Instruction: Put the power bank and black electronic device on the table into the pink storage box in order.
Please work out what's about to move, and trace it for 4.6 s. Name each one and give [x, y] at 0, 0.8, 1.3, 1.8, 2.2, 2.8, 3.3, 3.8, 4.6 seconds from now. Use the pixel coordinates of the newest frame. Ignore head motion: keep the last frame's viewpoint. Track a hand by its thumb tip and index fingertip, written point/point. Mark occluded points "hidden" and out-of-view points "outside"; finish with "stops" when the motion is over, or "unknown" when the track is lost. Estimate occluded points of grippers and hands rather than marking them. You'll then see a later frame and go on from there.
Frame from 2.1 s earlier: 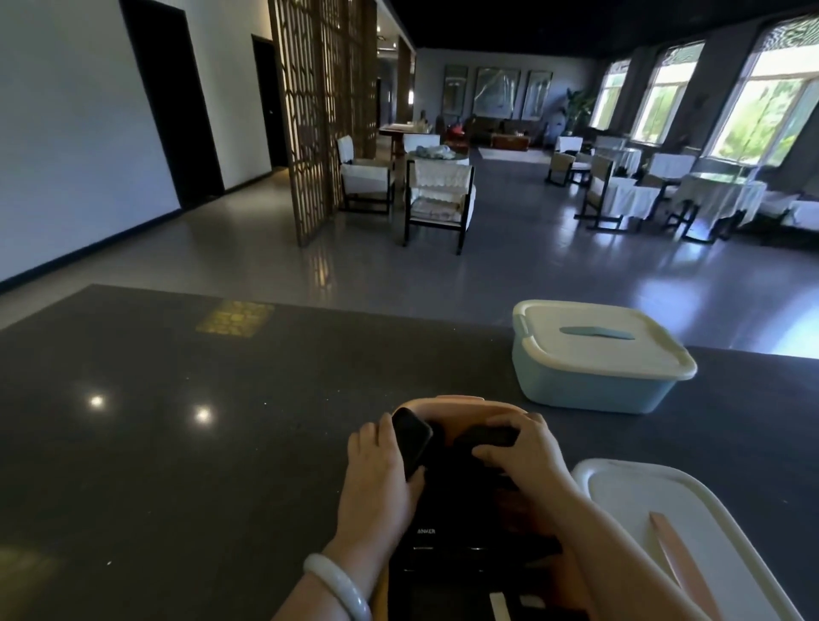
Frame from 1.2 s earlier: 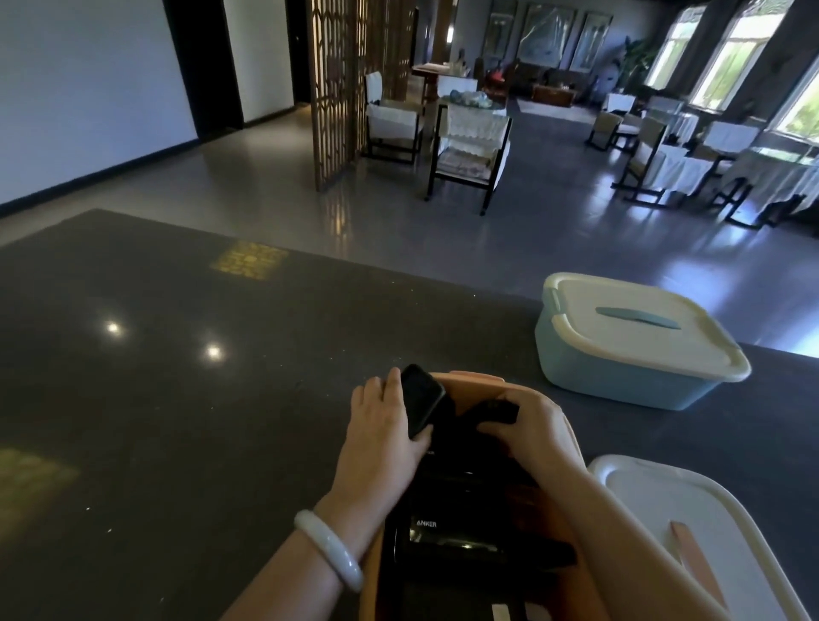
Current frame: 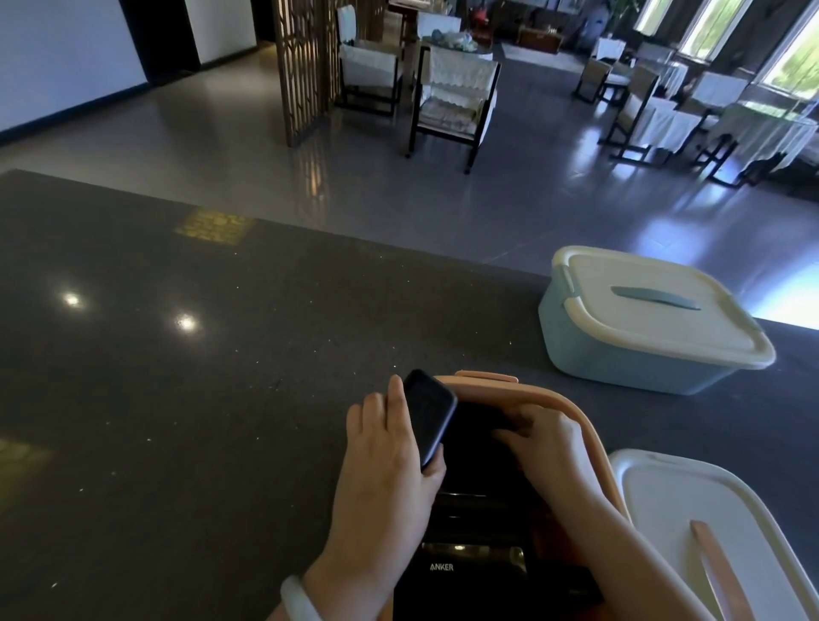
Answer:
small black electronic device: [427, 411] [433, 410] [485, 412] [538, 416] [519, 423] [521, 433] [523, 431] [520, 431] [526, 436]
left hand: [444, 459]/[397, 378] [454, 450]/[407, 378] [522, 479]/[471, 374] [441, 421]/[424, 368] [436, 427]/[416, 366] [438, 430]/[414, 363] [436, 431]/[412, 364] [437, 431]/[414, 365] [444, 441]/[415, 374]
right hand: [497, 428]/[496, 414] [517, 423]/[512, 408] [515, 408]/[511, 398] [560, 413]/[560, 395] [535, 423]/[533, 405] [536, 433]/[530, 416] [544, 430]/[537, 410] [545, 434]/[533, 410] [552, 461]/[544, 437]

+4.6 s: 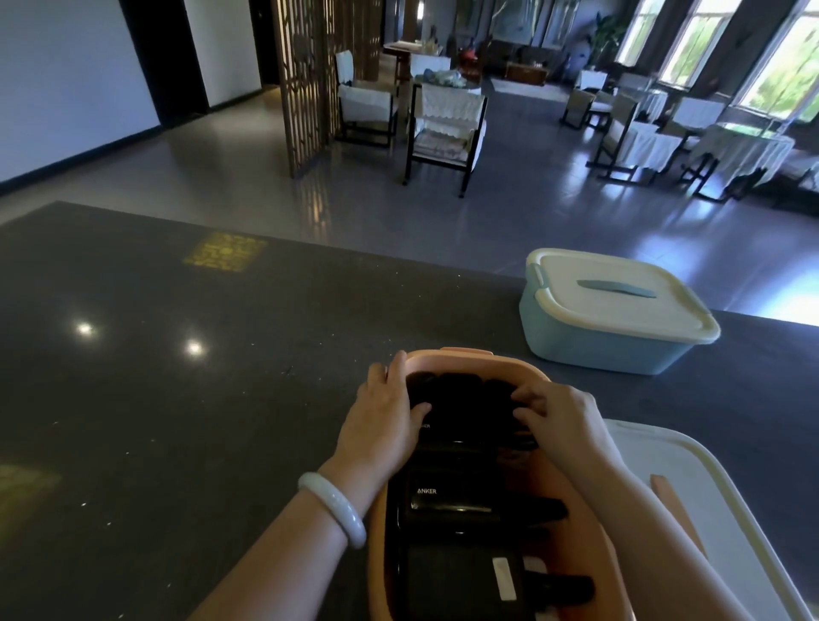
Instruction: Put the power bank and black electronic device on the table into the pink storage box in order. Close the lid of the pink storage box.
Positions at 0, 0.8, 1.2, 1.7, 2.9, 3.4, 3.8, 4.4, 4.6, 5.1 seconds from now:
white lid with pink handle: [685, 515] [685, 515] [685, 515] [685, 515] [685, 515] [658, 542] [669, 530] [586, 423] [504, 445] [472, 477]
left hand: [427, 397]/[402, 344] [399, 458]/[392, 406] [401, 466]/[391, 416] [392, 501]/[387, 449] [783, 566]/[757, 498] [664, 545]/[593, 505] [673, 532]/[613, 509] [548, 420]/[528, 392] [438, 446]/[418, 412] [385, 473]/[373, 433]
right hand: [519, 414]/[511, 394] [491, 496]/[496, 453] [508, 523]/[502, 479] [500, 620]/[492, 534] [752, 543]/[744, 513] [743, 571]/[771, 533] [760, 573]/[784, 534] [702, 443]/[700, 423] [620, 452]/[615, 428] [598, 495]/[576, 467]

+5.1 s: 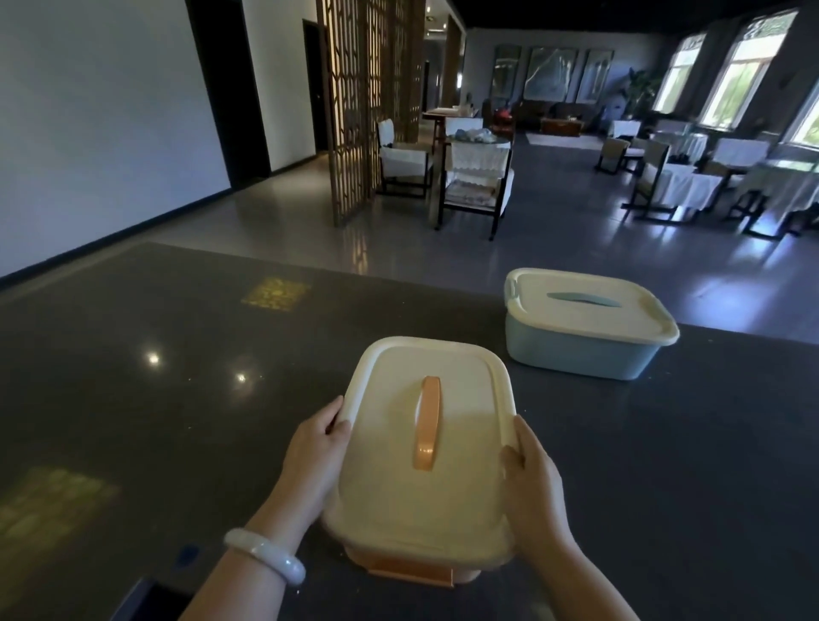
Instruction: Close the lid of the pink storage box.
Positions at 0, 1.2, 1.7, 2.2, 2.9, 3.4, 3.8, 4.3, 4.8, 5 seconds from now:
pink storage box: [416, 553] [416, 553] [416, 553] [416, 553] [416, 553] [416, 553] [416, 553] [418, 463] [433, 490] [436, 494]
white lid with pink handle: [426, 442] [423, 443] [423, 447] [423, 445] [430, 438] [430, 438] [429, 438] [422, 440] [432, 468] [434, 471]
left hand: [344, 417]/[341, 392] [413, 532]/[413, 450] [404, 545]/[413, 470] [406, 515]/[412, 472] [429, 404]/[426, 358] [430, 402]/[425, 361] [429, 402]/[422, 361] [428, 407]/[433, 367] [371, 460]/[343, 413] [347, 459]/[340, 415]
right hand: [512, 444]/[498, 423] [429, 520]/[447, 446] [429, 579]/[432, 480] [425, 570]/[428, 486] [421, 360]/[434, 338] [439, 346]/[433, 341] [438, 347]/[434, 344] [457, 343]/[447, 348] [530, 409]/[531, 433] [512, 396]/[523, 434]

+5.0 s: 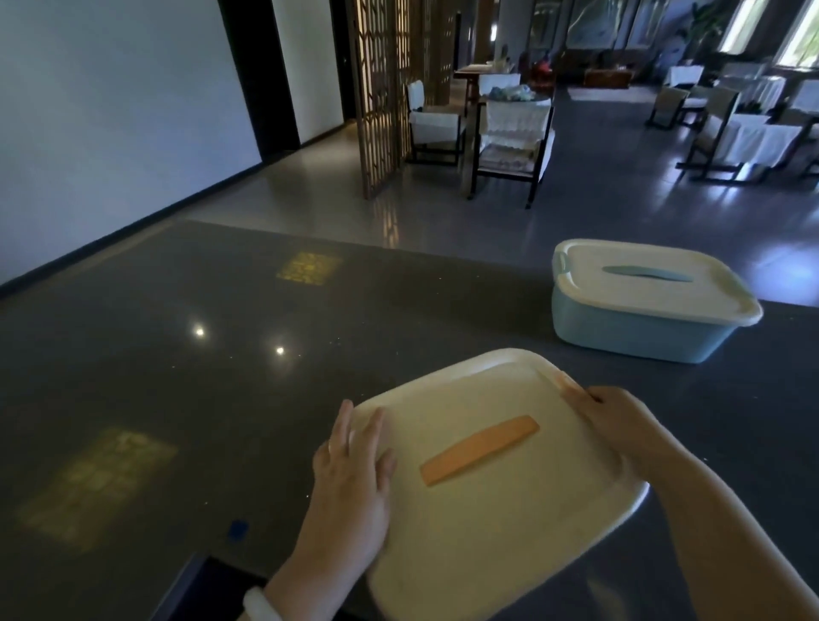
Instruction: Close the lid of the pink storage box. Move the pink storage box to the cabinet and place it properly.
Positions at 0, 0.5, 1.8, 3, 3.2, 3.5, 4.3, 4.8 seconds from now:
pink storage box: [484, 484] [459, 492] outside hidden hidden hidden hidden hidden
white lid with pink handle: [482, 461] [461, 468] outside hidden hidden hidden hidden hidden
left hand: [391, 448]/[383, 401] [355, 405]/[333, 406] outside unknown
right hand: [567, 382]/[578, 423] [579, 445]/[590, 489] unknown

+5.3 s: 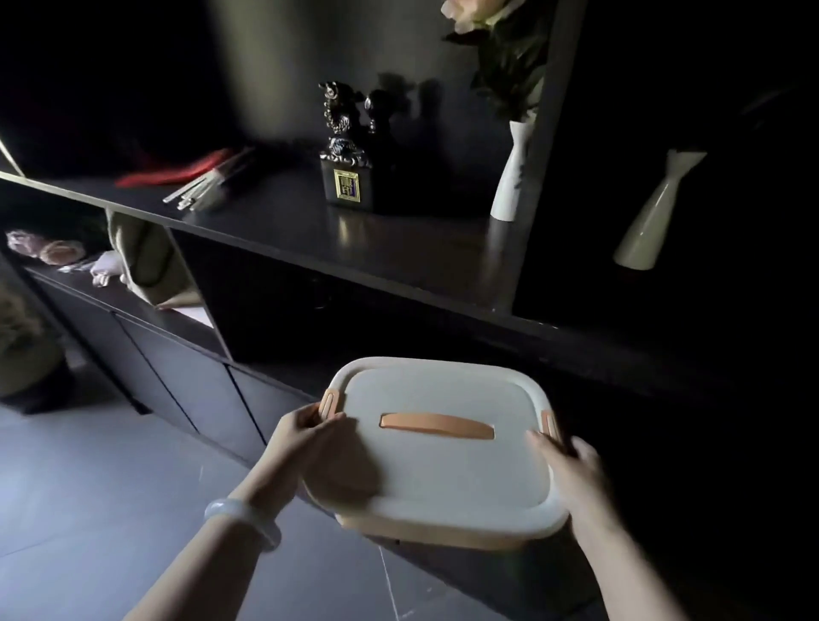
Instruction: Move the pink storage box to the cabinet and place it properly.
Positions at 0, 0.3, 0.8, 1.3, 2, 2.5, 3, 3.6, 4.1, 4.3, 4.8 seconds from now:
pink storage box: [436, 461] [455, 423] [460, 411] [457, 411] [448, 388] stops
white lid with pink handle: [436, 438] [458, 402] [462, 396] [460, 395] [452, 370] [450, 370] stops
left hand: [351, 417]/[345, 422] [386, 370]/[375, 382] [398, 363]/[393, 365] [390, 393]/[385, 389] [382, 364]/[379, 359] [381, 366]/[379, 362] [376, 370]/[373, 368] [396, 393]/[394, 410] [395, 392]/[393, 405] [394, 391]/[393, 405] [397, 389]/[401, 397]
right hand: [530, 431]/[565, 433] [544, 409]/[580, 420] [535, 405]/[571, 422] [542, 409]/[570, 425] [524, 379]/[551, 399] [521, 379]/[548, 396] [518, 384]/[547, 403] [518, 385]/[545, 400] [517, 385]/[544, 401] [516, 384]/[541, 400] [516, 379]/[537, 395]

